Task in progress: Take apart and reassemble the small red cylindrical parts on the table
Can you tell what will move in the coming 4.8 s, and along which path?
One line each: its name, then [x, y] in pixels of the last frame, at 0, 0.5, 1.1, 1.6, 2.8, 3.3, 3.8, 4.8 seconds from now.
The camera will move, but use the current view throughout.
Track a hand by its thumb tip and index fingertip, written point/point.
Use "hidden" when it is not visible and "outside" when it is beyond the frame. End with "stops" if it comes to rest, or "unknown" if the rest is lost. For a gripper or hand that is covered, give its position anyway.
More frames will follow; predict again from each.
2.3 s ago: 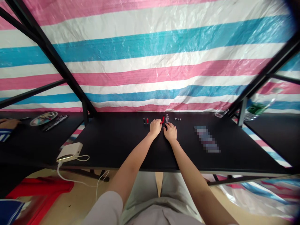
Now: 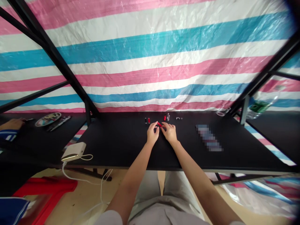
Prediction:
small red cylindrical sleeve: [159, 124] [153, 120] stops
small red cylindrical sleeve: [165, 118] [165, 118] [165, 118] [165, 118] [161, 123] [155, 124] [154, 123] [156, 121]
small gray cylindrical insert: [161, 126] [153, 123] stops
small gray cylindrical insert: hidden hidden hidden [168, 118] [168, 118] [168, 118] [160, 122] [160, 123]
left hand: [158, 128]/[158, 122] [146, 126]/[143, 121] [145, 126]/[143, 123] [162, 128]/[162, 120] [160, 124]/[161, 124] [154, 126]/[154, 126] [153, 125]/[152, 125] [155, 126]/[155, 121]
right hand: [162, 127]/[161, 124] [154, 123]/[154, 123] [153, 124]/[154, 122] [170, 123]/[169, 121] [167, 125]/[166, 122] [165, 124]/[165, 121] [164, 125]/[162, 124] [163, 126]/[162, 122]

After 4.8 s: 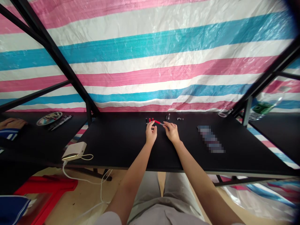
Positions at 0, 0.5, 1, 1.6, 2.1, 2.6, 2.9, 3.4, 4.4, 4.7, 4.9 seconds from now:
small black cylindrical sleeve: [166, 117] [166, 117] [166, 117] [166, 117] [167, 118] [167, 119] [160, 124] [154, 124] [154, 124] [154, 124] [156, 125]
small gray cylindrical insert: [169, 116] [169, 116] [169, 116] [169, 116] [169, 116] [169, 116] [169, 116] [169, 116] [159, 122] stops
left hand: [156, 126]/[156, 122] [156, 127]/[157, 123] [150, 127]/[151, 124] [157, 127]/[160, 123] [169, 122]/[168, 113] [167, 120]/[168, 119] [159, 126]/[159, 125] [153, 125]/[152, 125] [153, 125]/[151, 124] [153, 125]/[151, 121] [157, 128]/[155, 120]
right hand: [165, 126]/[163, 122] [161, 126]/[160, 125] [156, 123]/[157, 123] [166, 123]/[166, 122] [173, 123]/[173, 122] [174, 124]/[172, 122] [166, 125]/[167, 120] [164, 123]/[166, 118] [164, 126]/[161, 124] stops

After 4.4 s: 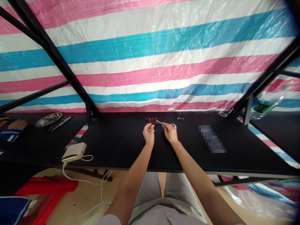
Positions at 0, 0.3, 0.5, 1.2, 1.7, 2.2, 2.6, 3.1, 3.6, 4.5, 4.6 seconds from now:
small black cylindrical sleeve: [154, 124] [154, 124] [157, 125] [159, 125] [164, 120] stops
left hand: [153, 125]/[151, 124] [153, 126]/[151, 121] [158, 128]/[155, 121] [158, 130]/[159, 121] [156, 129]/[158, 123] [151, 128]/[152, 125] [153, 126]/[153, 125] stops

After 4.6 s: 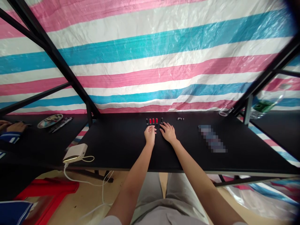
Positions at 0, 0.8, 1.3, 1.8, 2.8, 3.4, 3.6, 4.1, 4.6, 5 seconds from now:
small black cylindrical sleeve: [162, 121] [162, 121] [157, 125] [159, 127] [158, 128] [158, 126] [158, 126] [157, 127] [155, 126] [159, 128]

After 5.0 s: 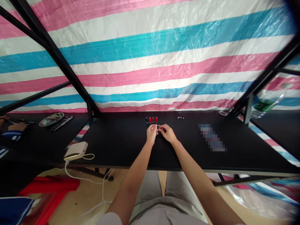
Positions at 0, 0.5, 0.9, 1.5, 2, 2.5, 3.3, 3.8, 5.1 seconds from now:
small red cylindrical sleeve: [157, 119] [157, 119] [157, 119] [157, 119] [157, 119] [157, 119] [158, 125] stops
small black cylindrical sleeve: [158, 127] [158, 127] [165, 118] stops
small gray cylindrical insert: hidden hidden [156, 122] [156, 122] [156, 122] [158, 123] [161, 125] [161, 126] [162, 123]
small gray cylindrical insert: [160, 127] [160, 128] [163, 124] [166, 119] [169, 115] stops
left hand: [157, 125]/[158, 127] [158, 125]/[158, 128] [159, 126]/[159, 128] [159, 127]/[160, 128] [159, 127]/[160, 129] [160, 126]/[156, 116] [156, 124]/[155, 124] [158, 125]/[158, 125] [159, 125]/[158, 125]
right hand: [160, 129]/[159, 128] [159, 129]/[159, 128] [166, 118]/[166, 117] [167, 118]/[167, 117] [169, 119]/[168, 116] [168, 125]/[166, 121] [162, 127]/[161, 124] [162, 127]/[160, 127] [166, 125]/[166, 124]

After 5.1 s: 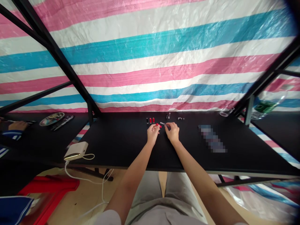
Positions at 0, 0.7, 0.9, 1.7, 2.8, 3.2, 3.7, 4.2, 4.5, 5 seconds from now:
small red cylindrical sleeve: [153, 121] [153, 121] [153, 121] [153, 121] [160, 124] [160, 126] [156, 126] [156, 125] [156, 125] [163, 130]
small red cylindrical sleeve: [159, 126] [166, 118] stops
small gray cylindrical insert: [154, 123] [154, 123] [154, 123] [154, 123] [163, 124] [163, 127] [161, 126] [161, 127] [162, 126] [170, 120]
small gray cylindrical insert: [163, 124] [170, 118] stops
left hand: [159, 125]/[159, 125] [166, 118]/[167, 119] [166, 119]/[166, 119] [167, 120]/[165, 119] [159, 122]/[159, 122] [160, 127]/[160, 126] [159, 126]/[159, 126] [159, 126]/[158, 126] [158, 125]/[158, 126] [164, 131]/[164, 130]
right hand: [166, 126]/[166, 125] [169, 120]/[170, 120] [169, 120]/[169, 120] [169, 120]/[170, 119] [165, 126]/[164, 123] [164, 127]/[162, 128] [162, 129]/[162, 125] [162, 129]/[161, 128] [165, 128]/[164, 128] [170, 122]/[170, 122]

